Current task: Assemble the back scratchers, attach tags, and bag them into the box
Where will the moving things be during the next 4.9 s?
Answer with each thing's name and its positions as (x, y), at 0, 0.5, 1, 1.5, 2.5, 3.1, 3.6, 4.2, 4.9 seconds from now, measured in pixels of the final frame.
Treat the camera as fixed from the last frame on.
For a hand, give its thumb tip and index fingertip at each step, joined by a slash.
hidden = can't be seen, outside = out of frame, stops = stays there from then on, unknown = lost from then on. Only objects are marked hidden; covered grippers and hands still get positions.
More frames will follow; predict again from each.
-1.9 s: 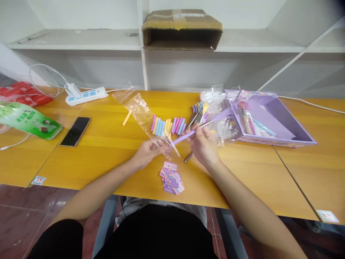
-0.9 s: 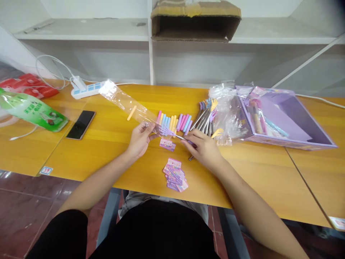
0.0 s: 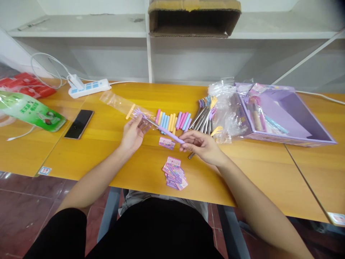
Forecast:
purple back scratcher: (158, 127) (157, 131) (154, 125) (162, 133) (159, 125) (164, 127) (159, 162) (171, 181) (171, 183)
clear plastic bag: (129, 110) (152, 127) (152, 123) (161, 130) (154, 118) (160, 115) (159, 166) (170, 184) (170, 185)
pink paper tag: (174, 162) (174, 162) (174, 162) (174, 162) (174, 162) (174, 162) (174, 162) (176, 140) (181, 140)
left hand: (143, 114)/(142, 117) (174, 143)/(175, 143) (167, 137)/(170, 137) (171, 144)/(173, 143) (175, 153)/(173, 147) (172, 151)/(173, 145) (166, 140)/(164, 135) (178, 170)/(182, 155) (178, 174)/(184, 148)
right hand: (182, 145)/(180, 140) (176, 144)/(182, 143) (177, 151)/(175, 150) (185, 143)/(179, 140) (174, 147)/(178, 147) (174, 153)/(177, 151) (172, 165)/(177, 157) (186, 141)/(191, 144) (183, 145)/(180, 144)

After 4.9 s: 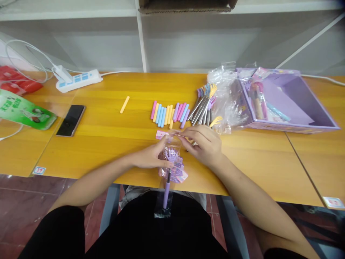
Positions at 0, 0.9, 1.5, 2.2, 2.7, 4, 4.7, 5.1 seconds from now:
purple back scratcher: (169, 178) (170, 183) (169, 183) (169, 182) (169, 182) (171, 183) (171, 183) (175, 169)
clear plastic bag: (168, 180) (168, 184) (168, 184) (168, 183) (168, 183) (170, 184) (170, 184) (173, 169)
pink paper tag: (177, 133) (178, 138) (178, 139) (173, 138) (173, 142) (176, 148) (175, 148) (163, 130)
left hand: (176, 168)/(181, 142) (177, 153)/(179, 152) (174, 150)/(177, 147) (173, 144)/(173, 150) (173, 145)/(175, 148) (172, 155)/(176, 134) (173, 152)/(172, 142) (171, 145)/(166, 139)
right hand: (180, 139)/(177, 137) (175, 140)/(178, 139) (176, 140)/(179, 139) (178, 136)/(179, 137) (178, 137)/(179, 140) (183, 133)/(180, 144) (172, 156)/(174, 146) (189, 181)/(179, 167)

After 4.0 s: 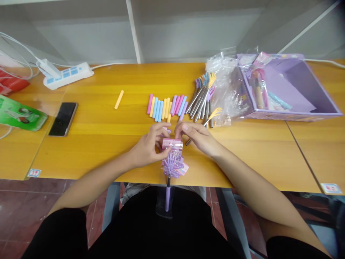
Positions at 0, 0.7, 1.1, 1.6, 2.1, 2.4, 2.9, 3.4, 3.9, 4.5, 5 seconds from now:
purple back scratcher: (169, 181) (169, 180) (173, 166) (174, 138) (238, 100) (264, 85) stops
clear plastic bag: (168, 181) (169, 181) (172, 166) (170, 135) (233, 97) (268, 76) stops
pink paper tag: (172, 144) (171, 144) (157, 126) (140, 106) (234, 69) (277, 51) stops
yellow handle grip: (119, 99) (119, 99) (119, 99) (119, 99) (119, 99) (119, 99) (117, 99) (131, 96) (156, 116) (158, 117) (157, 113)
yellow-claw telescopic scratcher rod: (204, 125) (204, 125) (204, 125) (204, 125) (204, 125) (204, 125) (204, 128) (212, 116) (225, 95) (214, 100) (206, 97)
left hand: (170, 150)/(173, 129) (171, 148)/(170, 137) (168, 141)/(163, 134) (150, 117)/(146, 116) (156, 130)/(151, 131) (152, 131)/(149, 129) (115, 102)/(118, 98) (124, 102)/(130, 103) (150, 120)/(153, 120) (149, 120)/(154, 119) (146, 118)/(151, 115)
right hand: (180, 127)/(178, 138) (170, 152)/(171, 141) (189, 177)/(177, 163) (181, 156)/(179, 149) unknown

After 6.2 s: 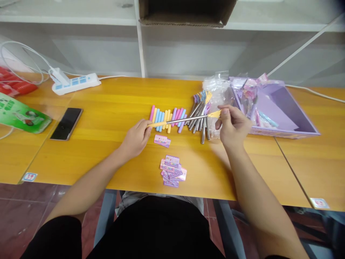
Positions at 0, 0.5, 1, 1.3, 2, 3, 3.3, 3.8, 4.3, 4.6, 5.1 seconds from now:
yellow handle grip: (156, 124) (154, 127) (155, 127) (156, 128) (156, 129) (157, 132) (158, 133) (159, 132) (152, 135) (159, 153) (154, 157)
yellow-claw telescopic scratcher rod: (194, 118) (192, 119) (193, 119) (193, 120) (191, 122) (182, 127) (181, 128) (183, 128) (178, 139) (181, 154) (186, 159)
left hand: (150, 127)/(153, 126) (152, 129)/(153, 128) (153, 129)/(154, 128) (155, 130)/(156, 129) (156, 131)/(156, 128) (156, 134)/(158, 131) (157, 134)/(158, 132) (158, 134)/(159, 131) (149, 136)/(147, 137) (161, 152)/(163, 151) (151, 157)/(155, 154)
right hand: (224, 109)/(216, 109) (217, 110)/(213, 109) (213, 114)/(213, 108) (213, 113)/(214, 109) (208, 116)/(209, 110) (194, 124)/(195, 119) (192, 126)/(193, 121) (192, 126)/(193, 121) (187, 138)/(178, 135) (184, 148)/(179, 144) (193, 149)/(191, 147)

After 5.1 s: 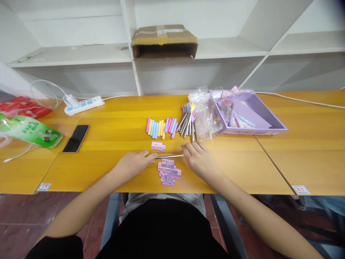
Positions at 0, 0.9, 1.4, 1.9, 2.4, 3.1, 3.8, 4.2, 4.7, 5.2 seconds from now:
yellow handle grip: (151, 158) (116, 166) (114, 168) (130, 164) (155, 146) (158, 151) (130, 155) (116, 162) (116, 155) (126, 156)
yellow-claw telescopic scratcher rod: (175, 156) (189, 163) (189, 166) (184, 160) (174, 144) (173, 148) (179, 149) (186, 155) (181, 151) (183, 153)
left hand: (149, 160)/(153, 158) (118, 167)/(123, 164) (120, 168)/(115, 170) (130, 163)/(129, 165) (155, 147)/(155, 150) (162, 153)/(162, 152) (137, 155)/(134, 157) (123, 163)/(120, 166) (122, 156)/(119, 160) (131, 159)/(128, 161)
right hand: (185, 151)/(183, 149) (244, 161)/(243, 161) (242, 161)/(239, 158) (219, 153)/(218, 151) (181, 135)/(182, 137) (178, 142)/(177, 142) (217, 140)/(212, 140) (242, 146)/(238, 145) (239, 146)/(235, 147) (231, 148)/(227, 148)

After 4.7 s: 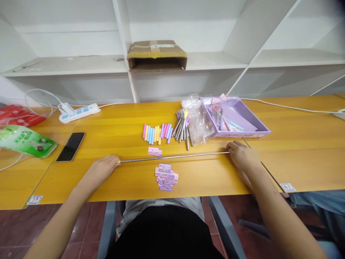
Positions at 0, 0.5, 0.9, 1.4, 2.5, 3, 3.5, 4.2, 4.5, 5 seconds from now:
yellow handle grip: (113, 163) (123, 163) (139, 163) (154, 164) (144, 164) (117, 162) (116, 163) (138, 152) (139, 152) (152, 150)
yellow-claw telescopic scratcher rod: (178, 156) (180, 158) (181, 157) (171, 161) (175, 160) (183, 156) (181, 157) (179, 148) (177, 145) (167, 146)
left hand: (120, 163)/(116, 167) (129, 166)/(125, 168) (145, 165)/(142, 166) (157, 165)/(156, 165) (147, 167)/(150, 162) (119, 164)/(125, 161) (123, 163)/(119, 165) (142, 154)/(138, 155) (145, 153)/(141, 153) (159, 152)/(155, 150)
right hand: (231, 149)/(228, 150) (224, 151)/(221, 152) (211, 151)/(210, 153) (178, 156)/(177, 157) (193, 153)/(193, 154) (231, 151)/(230, 152) (230, 150)/(227, 152) (208, 142)/(206, 144) (198, 137)/(198, 139) (170, 140)/(170, 140)

